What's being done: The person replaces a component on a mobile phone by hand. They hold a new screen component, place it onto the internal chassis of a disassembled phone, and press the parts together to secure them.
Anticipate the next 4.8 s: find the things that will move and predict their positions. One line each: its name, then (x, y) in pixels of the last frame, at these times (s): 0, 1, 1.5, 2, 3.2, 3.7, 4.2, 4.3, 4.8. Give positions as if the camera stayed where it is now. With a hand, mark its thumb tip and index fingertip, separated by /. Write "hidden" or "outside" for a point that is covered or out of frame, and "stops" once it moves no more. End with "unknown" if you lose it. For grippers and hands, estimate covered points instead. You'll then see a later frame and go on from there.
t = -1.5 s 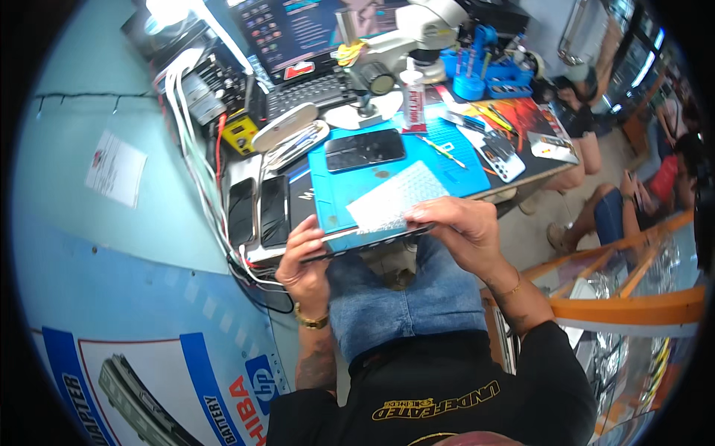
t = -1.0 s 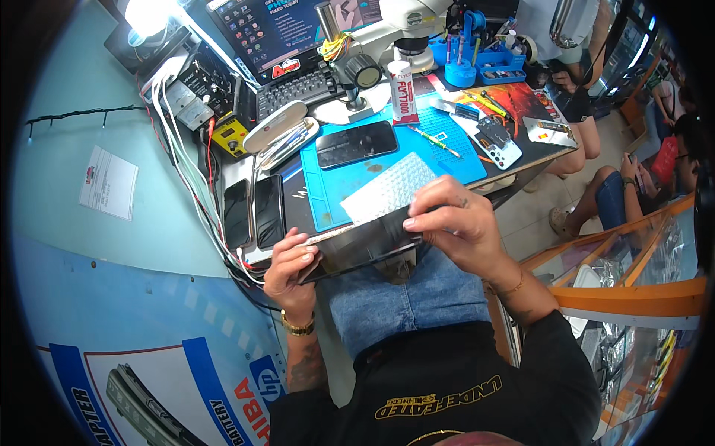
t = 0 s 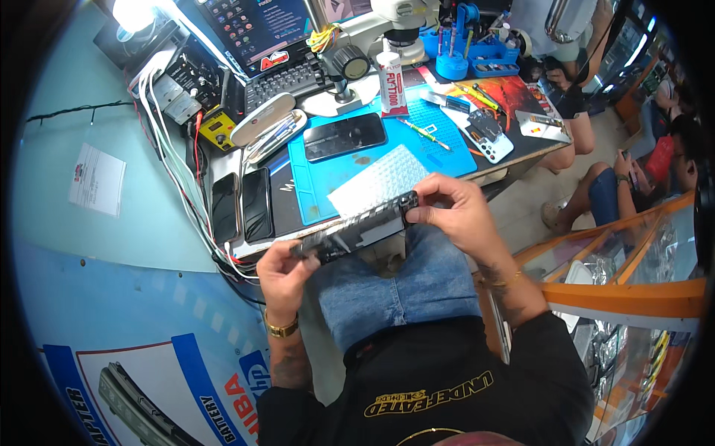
disassembled phone chassis with screen: (357, 231) (357, 211) (358, 214) (360, 216) (330, 220) (403, 282) (405, 304) stops
left hand: (313, 262)/(303, 250) (368, 226)/(376, 214) (358, 232)/(373, 224) (368, 230)/(381, 222) (350, 235)/(350, 212) (362, 318)/(364, 285) (397, 320)/(394, 302) (399, 321)/(393, 302) (403, 322)/(396, 303)
right hand: (410, 219)/(410, 197) (403, 269)/(390, 236) (402, 265)/(383, 243) (406, 259)/(393, 244) (382, 234)/(374, 214) (407, 246)/(397, 242) (409, 296)/(400, 279) (409, 297)/(401, 282) (417, 297)/(410, 285)

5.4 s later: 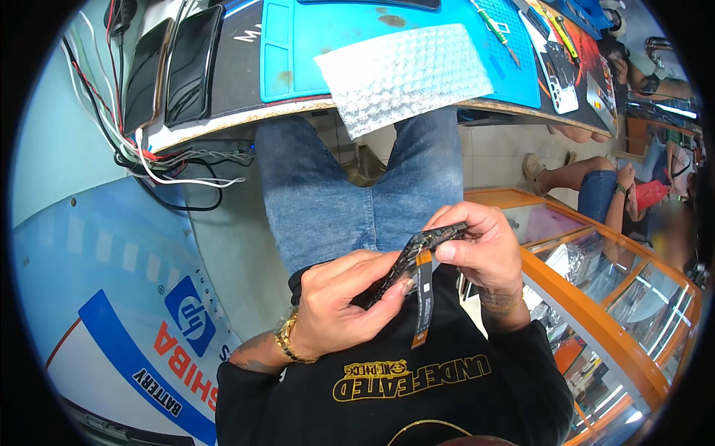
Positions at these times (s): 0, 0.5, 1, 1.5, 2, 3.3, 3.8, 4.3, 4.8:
disassembled phone chassis with screen: (409, 263) (410, 262) (415, 257) (406, 255) (385, 250) (365, 175) (372, 195) (410, 216) (421, 220)
left hand: (402, 282)/(403, 255) (406, 278)/(408, 254) (399, 275)/(402, 249) (386, 269)/(388, 245) (381, 243)/(391, 215) (384, 193)/(372, 145) (394, 218)/(380, 167) (418, 248)/(411, 199) (427, 257)/(421, 203)
right hand: (437, 252)/(430, 231) (439, 244)/(433, 226) (432, 255)/(428, 230) (422, 248)/(424, 237) (420, 221)/(418, 212) (386, 239)/(390, 232) (413, 204)/(398, 184) (436, 209)/(428, 191) (445, 218)/(446, 201)

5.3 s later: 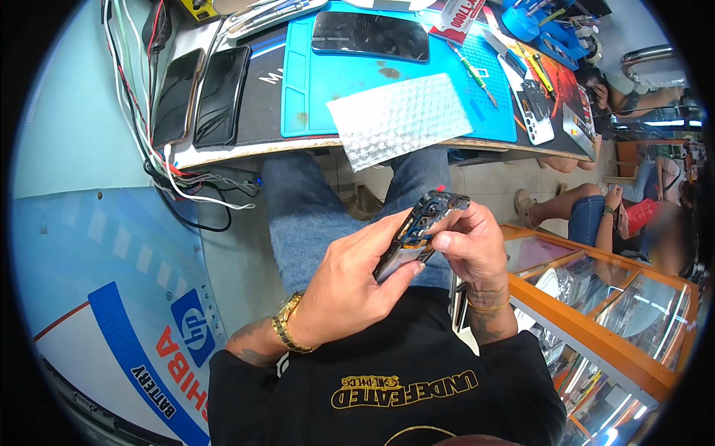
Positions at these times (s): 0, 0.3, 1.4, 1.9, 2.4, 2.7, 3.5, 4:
disassembled phone chassis with screen: (417, 236) (423, 238) (368, 265) (379, 268) (382, 269) (377, 274) (372, 277) (373, 267)
left hand: (414, 270)/(421, 215) (424, 273)/(425, 224) (382, 277)/(372, 242) (389, 286)/(380, 255) (393, 289)/(384, 258) (383, 298)/(374, 263) (379, 295)/(370, 263) (383, 282)/(379, 245)
right hand: (436, 243)/(434, 223) (438, 243)/(439, 225) (392, 259)/(393, 253) (395, 263)/(393, 254) (393, 267)/(395, 257) (393, 282)/(391, 268) (392, 284)/(390, 272) (393, 255)/(380, 241)

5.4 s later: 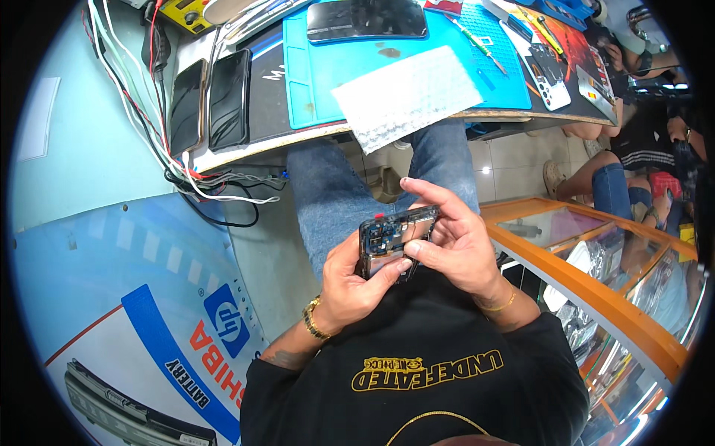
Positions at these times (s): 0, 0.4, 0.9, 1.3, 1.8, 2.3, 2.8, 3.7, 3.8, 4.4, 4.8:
disassembled phone chassis with screen: (394, 245) (392, 249) (383, 244) (391, 240) (392, 243) (391, 242) (394, 203) (383, 76) (384, 80) (397, 76) (394, 76)
left hand: (403, 265)/(392, 229) (402, 267)/(393, 242) (393, 262)/(383, 229) (391, 243)/(392, 217) (386, 246)/(393, 227) (385, 242)/(392, 224) (391, 220)/(387, 193) (372, 74)/(386, 49) (378, 76)/(393, 50) (387, 68)/(397, 46) (366, 66)/(366, 35)
right hand: (412, 250)/(403, 183) (409, 262)/(396, 199) (408, 251)/(391, 191) (406, 232)/(404, 169) (408, 242)/(407, 172) (408, 237)/(407, 168) (417, 184)/(421, 133) (458, 83)/(463, 58) (464, 83)/(463, 50) (439, 103)/(411, 61) (545, 61)/(552, 45)

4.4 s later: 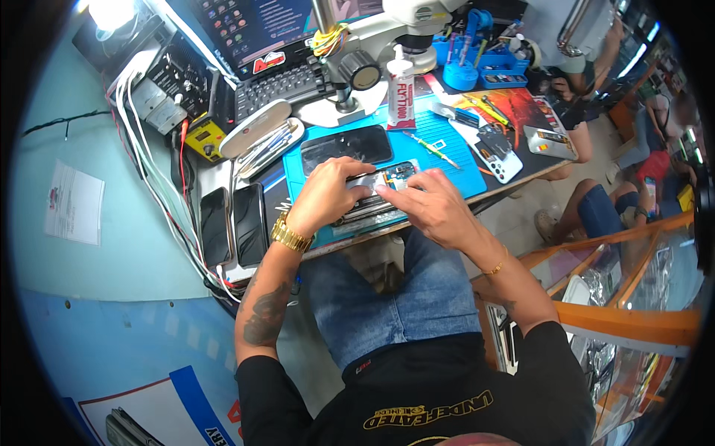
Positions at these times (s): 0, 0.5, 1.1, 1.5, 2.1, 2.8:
small black plastic phone cover piece: hidden hidden (488, 142) (378, 242) (327, 208) (331, 204)
left hand: (366, 190)/(370, 168) (350, 192)/(345, 167) (321, 230)/(302, 206) (379, 258)/(380, 245) (320, 224)/(330, 216) (326, 231)/(320, 210)
right hand: (409, 210)/(379, 186) (489, 140)/(492, 122) (496, 149)/(499, 144) (390, 248)/(375, 230) (347, 232)/(320, 192) (353, 227)/(318, 169)

